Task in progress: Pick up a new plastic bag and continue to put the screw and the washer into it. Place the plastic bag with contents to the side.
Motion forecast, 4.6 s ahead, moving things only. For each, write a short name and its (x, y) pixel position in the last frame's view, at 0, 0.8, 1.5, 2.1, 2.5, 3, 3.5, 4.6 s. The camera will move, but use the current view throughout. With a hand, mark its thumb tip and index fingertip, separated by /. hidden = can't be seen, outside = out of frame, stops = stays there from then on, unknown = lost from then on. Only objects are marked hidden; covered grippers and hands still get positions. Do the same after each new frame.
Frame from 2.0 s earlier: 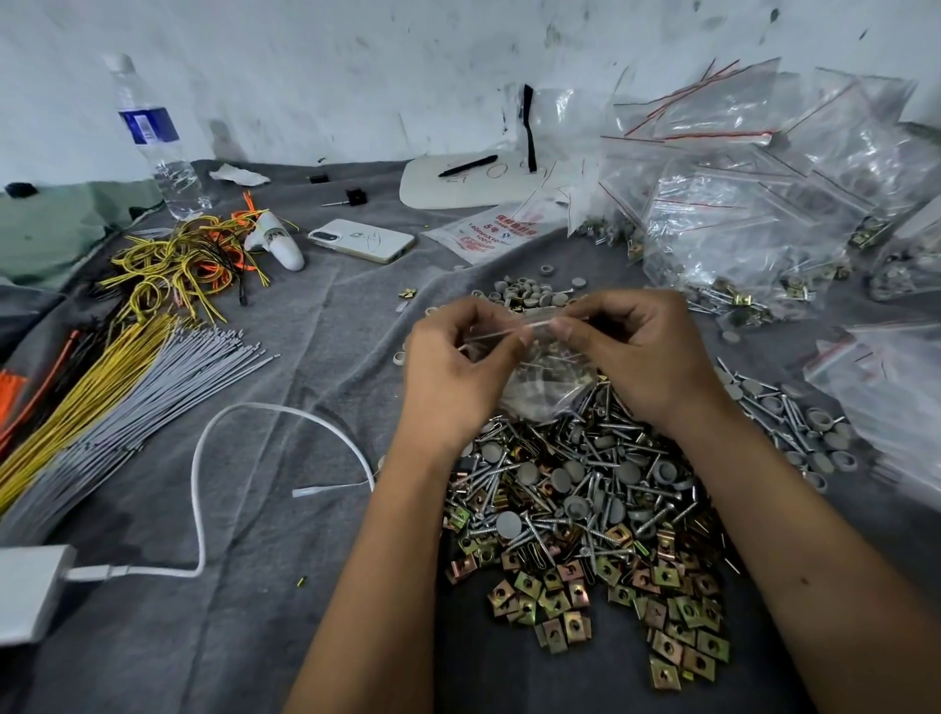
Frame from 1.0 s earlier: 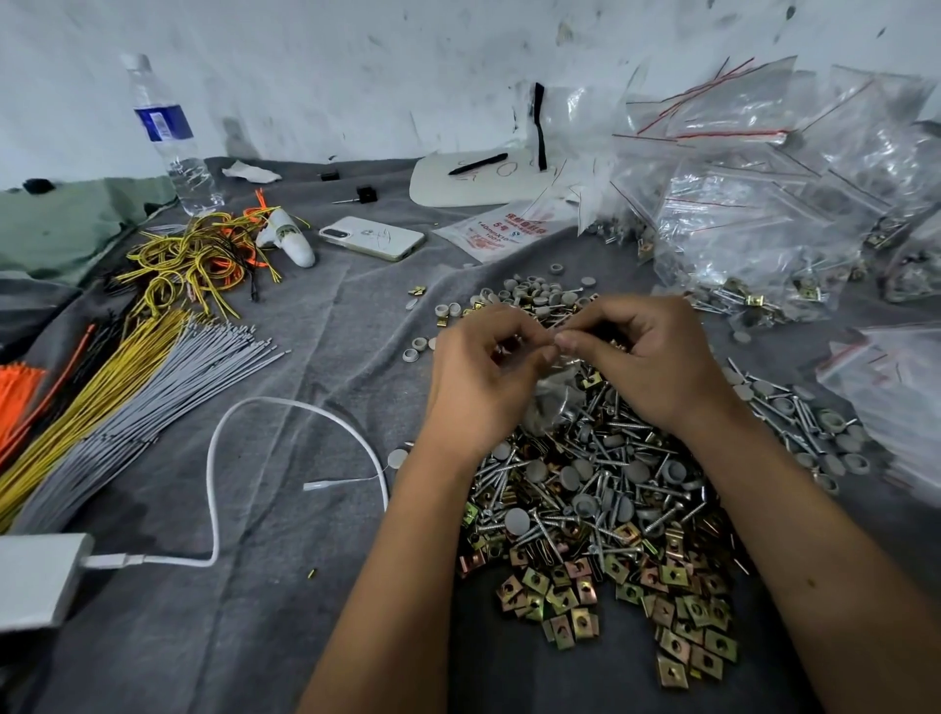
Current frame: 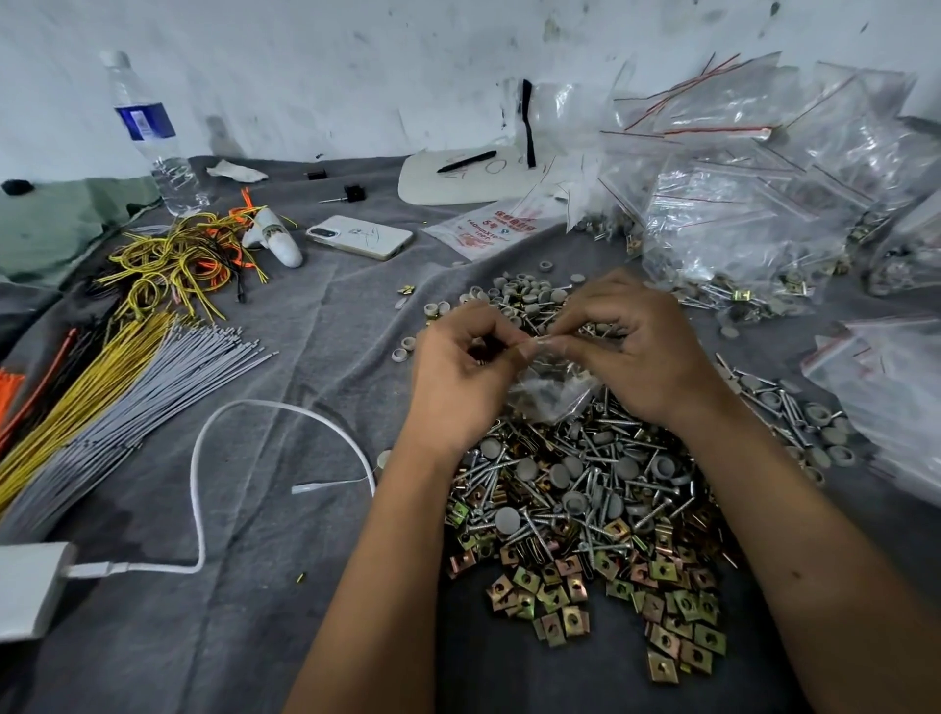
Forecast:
small clear zip bag of hardware: (548, 383) (534, 372) (762, 175) hidden hidden hidden hidden hidden
small clear zip bag: hidden hidden hidden (896, 384) outside (572, 311) (513, 332) (543, 336)
left hand: (530, 352)/(524, 356) (512, 330)/(492, 318) (746, 118)/(724, 94) (888, 254)/(837, 283) (903, 213)/(854, 229) (538, 313)/(534, 310) (495, 335)/(476, 339) (528, 311)/(545, 331)
right hand: (545, 349)/(547, 329) (569, 335)/(570, 327) (773, 118)/(764, 129) (898, 369)/(931, 365) outside (688, 186)/(615, 273) (567, 311)/(553, 329) (528, 320)/(536, 334)

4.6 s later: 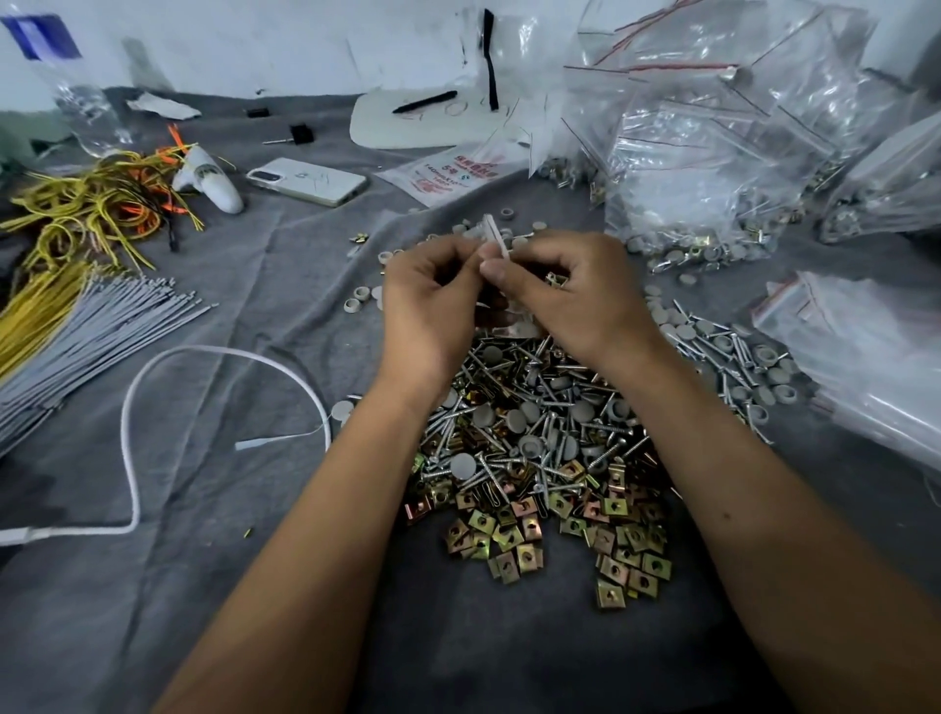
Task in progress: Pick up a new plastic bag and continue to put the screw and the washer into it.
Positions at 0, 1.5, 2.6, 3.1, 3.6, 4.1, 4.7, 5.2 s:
small clear zip bag: (498, 280) (462, 233) (380, 254) (449, 301) (469, 296) (471, 292) stops
left hand: (483, 254)/(501, 274) (467, 269)/(456, 281) (432, 282)/(435, 294) (450, 309)/(462, 312) (446, 268)/(453, 273) (448, 280)/(452, 286) (453, 288)/(461, 292) (460, 276)/(463, 283)
right hand: (483, 261)/(492, 278) (530, 248)/(530, 242) (590, 273)/(622, 298) (521, 263)/(517, 244) (493, 299)/(483, 281) (561, 265)/(564, 254) (541, 276)/(548, 251) (499, 285)/(498, 274)

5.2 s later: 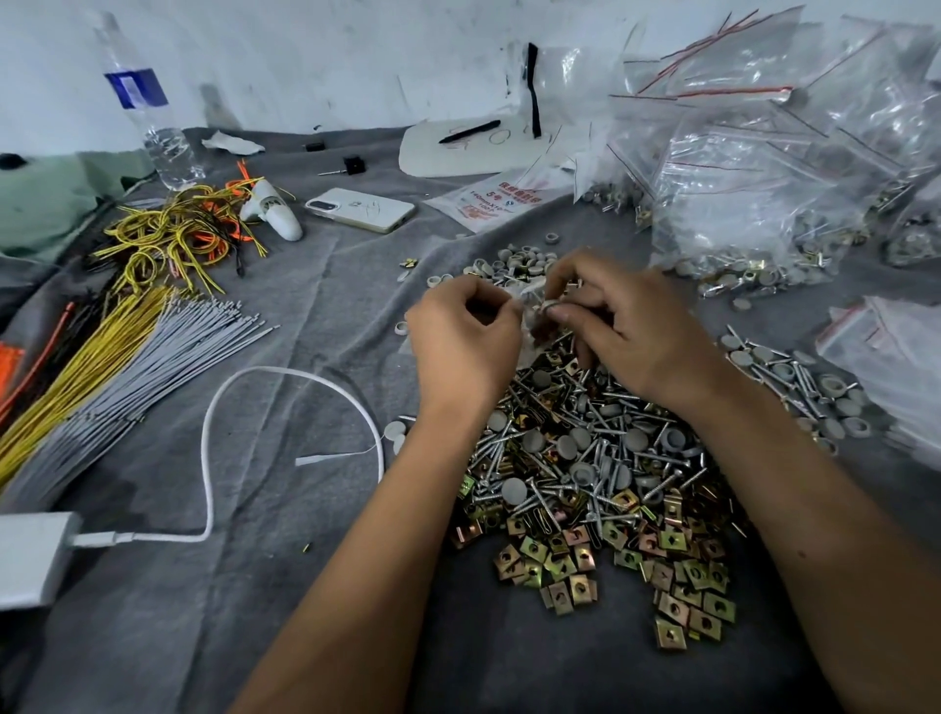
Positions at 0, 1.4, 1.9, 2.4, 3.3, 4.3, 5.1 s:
small clear zip bag: (526, 314) (532, 319) (493, 297) (503, 304) (509, 307) (532, 317) (499, 302)
left hand: (510, 300)/(513, 308) (511, 309)/(516, 315) (467, 296)/(479, 299) (478, 303)/(490, 305) (476, 292)/(487, 295) (510, 309)/(515, 316) (476, 291)/(480, 294)
right hand: (550, 311)/(549, 299) (544, 324)/(543, 307) (540, 328)/(533, 303) (536, 341)/(524, 327) (552, 298)/(551, 277) (551, 315)/(551, 292) (537, 389)/(560, 381)

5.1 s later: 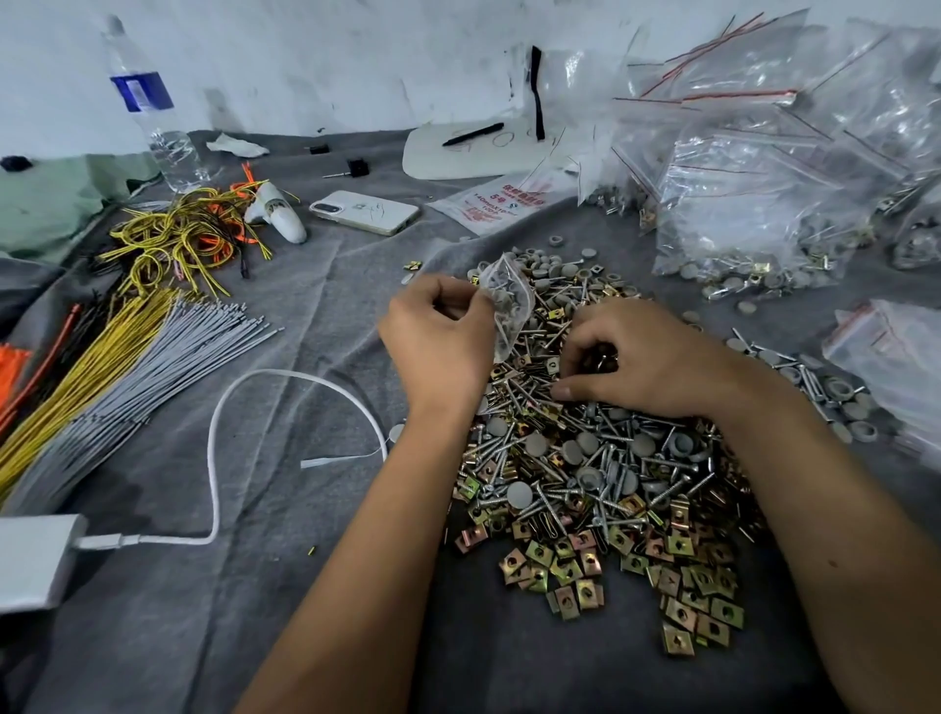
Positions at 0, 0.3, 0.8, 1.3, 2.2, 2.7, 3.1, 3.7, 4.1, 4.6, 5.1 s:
small clear zip bag: (504, 305) (508, 303) (538, 316) (528, 308) (485, 297) (493, 301) (513, 306) (536, 311) (516, 301) (494, 297) (526, 312)
left hand: (481, 294)/(485, 297) (484, 292)/(491, 296) (517, 308)/(522, 320) (505, 300)/(511, 309) (457, 294)/(467, 295) (472, 297)/(476, 299) (496, 308)/(503, 309) (513, 302)/(520, 307) (491, 292)/(497, 296) (468, 295)/(471, 296) (509, 301)/(513, 307)
right hand: (542, 392)/(565, 384) (552, 340)/(559, 339) (551, 322)/(557, 311) (569, 294)/(560, 263) (531, 349)/(537, 338) (531, 356)/(533, 345) (561, 299)/(547, 287) (549, 321)/(554, 297) (547, 315)/(553, 304) (510, 400)/(517, 388) (550, 321)/(540, 303)

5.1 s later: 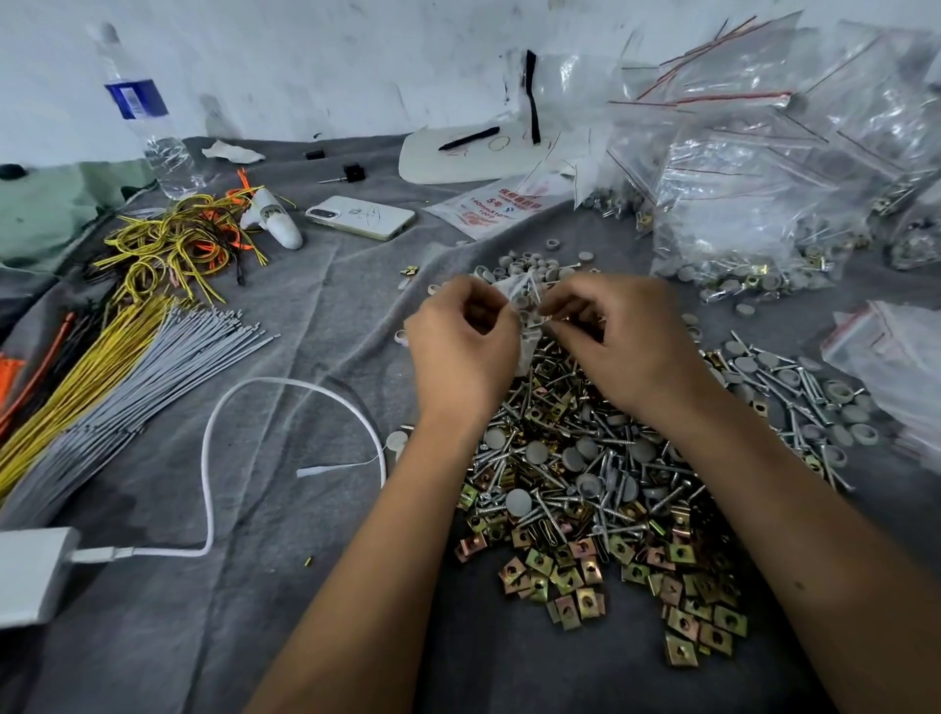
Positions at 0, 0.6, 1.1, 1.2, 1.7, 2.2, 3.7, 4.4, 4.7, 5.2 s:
small clear zip bag: (523, 317) (533, 326) (515, 312) (499, 303) (485, 302) (524, 315) (458, 305) (518, 326) (518, 324) (500, 309)
left hand: (505, 306)/(510, 312) (515, 317)/(518, 321) (494, 298)/(498, 304) (474, 298)/(480, 301) (460, 299)/(466, 302) (502, 306)/(507, 310) (450, 294)/(455, 297) (506, 311)/(505, 319) (501, 312)/(503, 319) (482, 298)/(488, 302)
right hand: (547, 325)/(537, 308) (543, 310)/(550, 291) (549, 304)/(558, 295) (524, 343)/(535, 335) (517, 391)/(529, 382) (548, 301)/(558, 284) (528, 381)/(512, 359) (532, 325)/(536, 305) (558, 301)/(558, 280) (554, 343)/(570, 326)

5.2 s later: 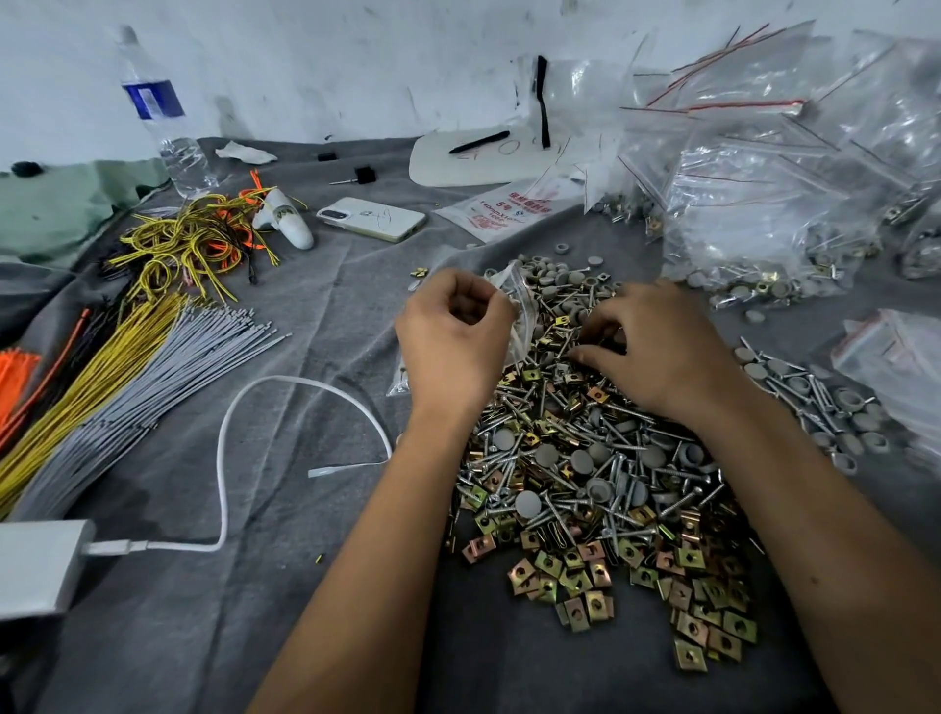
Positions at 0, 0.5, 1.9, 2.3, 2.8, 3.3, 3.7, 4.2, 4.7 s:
small clear zip bag: (512, 312) (508, 307) (486, 303) (465, 292) (485, 302) (519, 328) (512, 327) (452, 293) (415, 299)
left hand: (494, 301)/(500, 305) (489, 297)/(493, 302) (465, 292)/(469, 295) (446, 291)/(451, 291) (460, 297)/(466, 301) (508, 313)/(513, 316) (500, 310)/(503, 317) (430, 286)/(436, 290) (389, 289)/(392, 290)
right hand: (563, 346)/(580, 330) (564, 322)/(557, 300) (531, 311)/(534, 297) (494, 383)/(498, 357) (550, 312)/(547, 321) (546, 328)/(540, 308) (542, 322)/(522, 306) (528, 367)/(521, 340) (553, 337)/(523, 341)

